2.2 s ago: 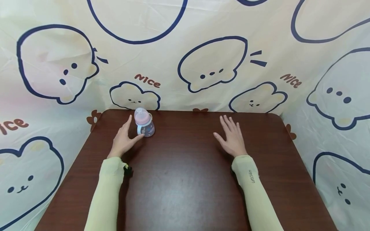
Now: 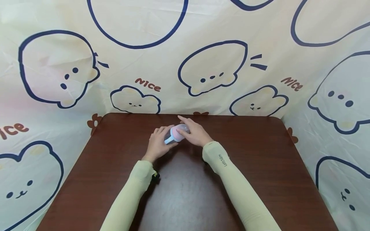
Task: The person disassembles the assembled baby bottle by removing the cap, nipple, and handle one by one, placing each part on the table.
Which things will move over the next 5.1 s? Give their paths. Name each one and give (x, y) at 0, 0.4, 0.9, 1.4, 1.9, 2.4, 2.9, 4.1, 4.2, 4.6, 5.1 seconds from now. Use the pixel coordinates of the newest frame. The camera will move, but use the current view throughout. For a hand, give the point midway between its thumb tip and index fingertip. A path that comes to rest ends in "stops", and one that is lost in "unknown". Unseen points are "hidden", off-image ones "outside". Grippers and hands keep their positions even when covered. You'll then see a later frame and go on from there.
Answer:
clear baby bottle with blue handles: (172, 136) (174, 137) (178, 137) stops
clear dome bottle cap: (183, 130) (186, 130) (193, 132) (193, 132) (193, 131) (194, 132) (195, 132) (197, 132) (197, 132) (200, 132) (205, 132)
pink collar with nipple and straw: (179, 133) (182, 134) (188, 134) (189, 133) (189, 134) (189, 133) (189, 133) (189, 135) stops
left hand: (172, 135) (175, 136) (179, 138) (177, 140) stops
right hand: (174, 124) (176, 128) (183, 129) (183, 128) (183, 129) (183, 132) (184, 133) (185, 134) (186, 134) (189, 133) (194, 132)

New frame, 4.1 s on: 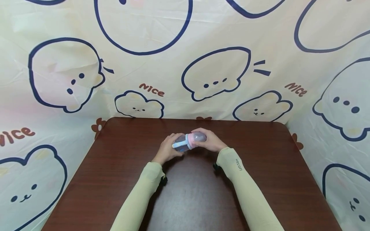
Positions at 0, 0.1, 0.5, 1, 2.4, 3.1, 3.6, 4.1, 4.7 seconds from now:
clear dome bottle cap: (200, 137) (200, 137) (203, 136) (208, 136) (229, 133) (238, 134) (244, 135) (245, 138) (245, 139)
right hand: (188, 138) (189, 138) (192, 137) (197, 136) (218, 132) (227, 133) (234, 134) (236, 137) (240, 136)

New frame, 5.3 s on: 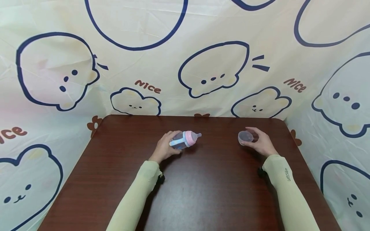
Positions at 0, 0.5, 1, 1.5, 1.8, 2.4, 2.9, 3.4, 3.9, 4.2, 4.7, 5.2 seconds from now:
right hand: (240, 135) (241, 137) (240, 138) (239, 139) (239, 137) (228, 132) (207, 131) (188, 135) (184, 136) stops

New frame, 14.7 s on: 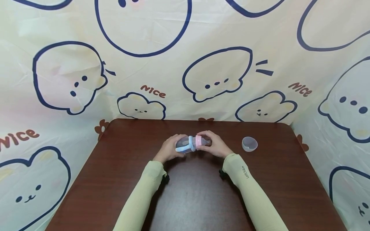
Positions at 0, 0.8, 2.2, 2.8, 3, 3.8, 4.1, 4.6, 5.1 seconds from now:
pink collar with nipple and straw: (199, 142) (203, 140) (210, 133) (212, 130) (212, 129) (217, 125) (220, 122) stops
right hand: (194, 141) (198, 139) (204, 131) (206, 129) (207, 128) (211, 124) (214, 120) stops

